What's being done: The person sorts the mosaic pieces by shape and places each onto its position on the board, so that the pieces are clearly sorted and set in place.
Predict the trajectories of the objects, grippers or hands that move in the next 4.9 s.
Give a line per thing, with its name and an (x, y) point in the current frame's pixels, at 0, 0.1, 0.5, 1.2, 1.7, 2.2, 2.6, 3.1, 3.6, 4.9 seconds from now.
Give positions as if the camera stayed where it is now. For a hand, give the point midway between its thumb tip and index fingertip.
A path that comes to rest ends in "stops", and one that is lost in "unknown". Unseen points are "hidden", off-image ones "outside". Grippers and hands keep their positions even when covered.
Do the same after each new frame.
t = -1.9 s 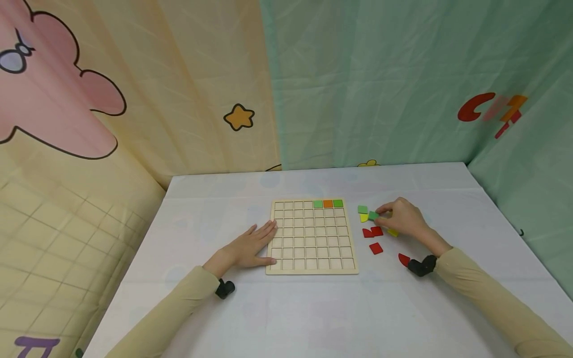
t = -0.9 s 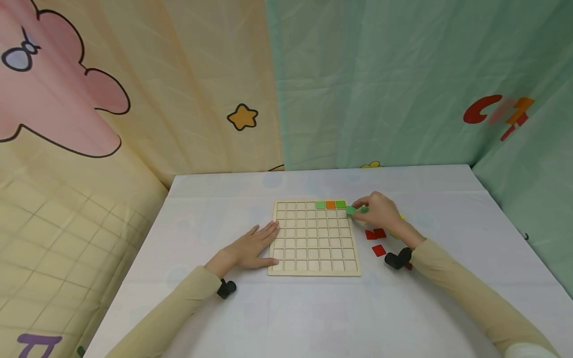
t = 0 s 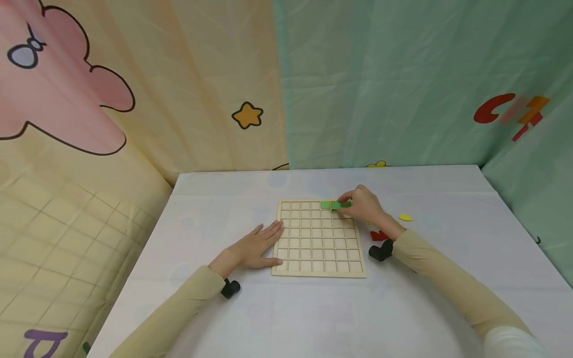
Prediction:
dark green square tile: (336, 206) (334, 205) (328, 205) (319, 203) stops
right hand: (337, 207) (335, 207) (329, 206) (319, 204) (317, 206) (315, 206) (315, 206) (324, 201) (344, 199) (374, 211)

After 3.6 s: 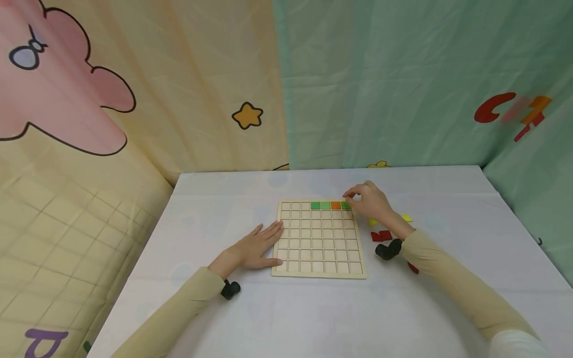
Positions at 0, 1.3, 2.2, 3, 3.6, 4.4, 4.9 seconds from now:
light green square tile: (372, 211) (372, 211) (371, 212) (371, 211) (368, 210) (357, 208) (347, 206)
right hand: (344, 199) (375, 211) (375, 213) (373, 213) (372, 212) (360, 210) (349, 208)

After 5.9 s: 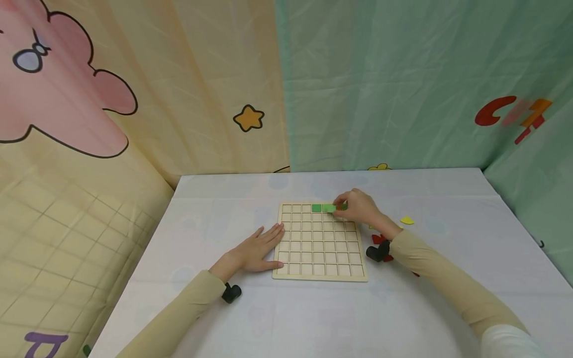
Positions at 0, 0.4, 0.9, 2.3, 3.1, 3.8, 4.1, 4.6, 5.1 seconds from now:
light green square tile: (331, 209) (325, 208) (318, 209) (307, 206) stops
right hand: (332, 211) (326, 210) (318, 211) (307, 208) (307, 208) (306, 208) (306, 209) (311, 206) (322, 202)

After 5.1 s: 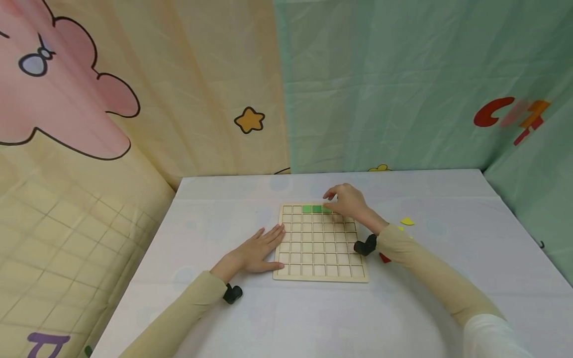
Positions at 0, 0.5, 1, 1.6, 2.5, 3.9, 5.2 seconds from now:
red square tile: hidden hidden (387, 239) (387, 239) (387, 239) (388, 234) (348, 217)
right hand: (322, 203) (337, 202) (356, 205) (378, 216) (388, 238) (390, 239) (349, 220)

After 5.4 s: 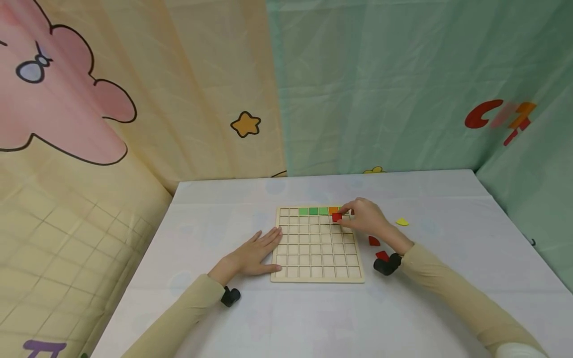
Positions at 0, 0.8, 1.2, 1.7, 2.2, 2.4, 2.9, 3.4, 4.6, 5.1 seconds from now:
red square tile: (338, 217) (314, 210) (303, 210) (297, 209) stops
right hand: (337, 220) (313, 212) (303, 211) (297, 212) (294, 211) (293, 212) (293, 212) (293, 212) (323, 208) (341, 213)

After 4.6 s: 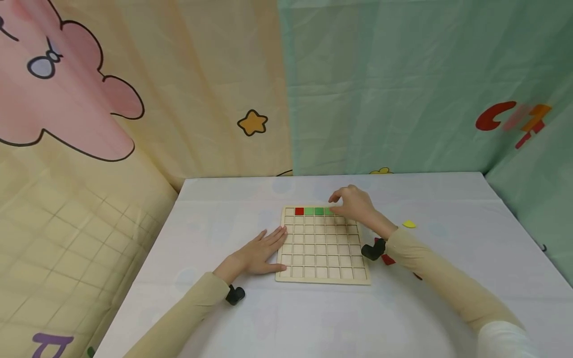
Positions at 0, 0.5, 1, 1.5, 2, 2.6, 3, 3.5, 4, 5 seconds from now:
red square tile: (389, 260) (389, 260) (389, 260) (389, 260) (389, 260) (389, 260) (389, 260) (389, 260) (389, 260) (377, 247)
right hand: (328, 208) (347, 214) (365, 222) (383, 228) (391, 242) (393, 258) (392, 261) (392, 262) (392, 263) (382, 250)

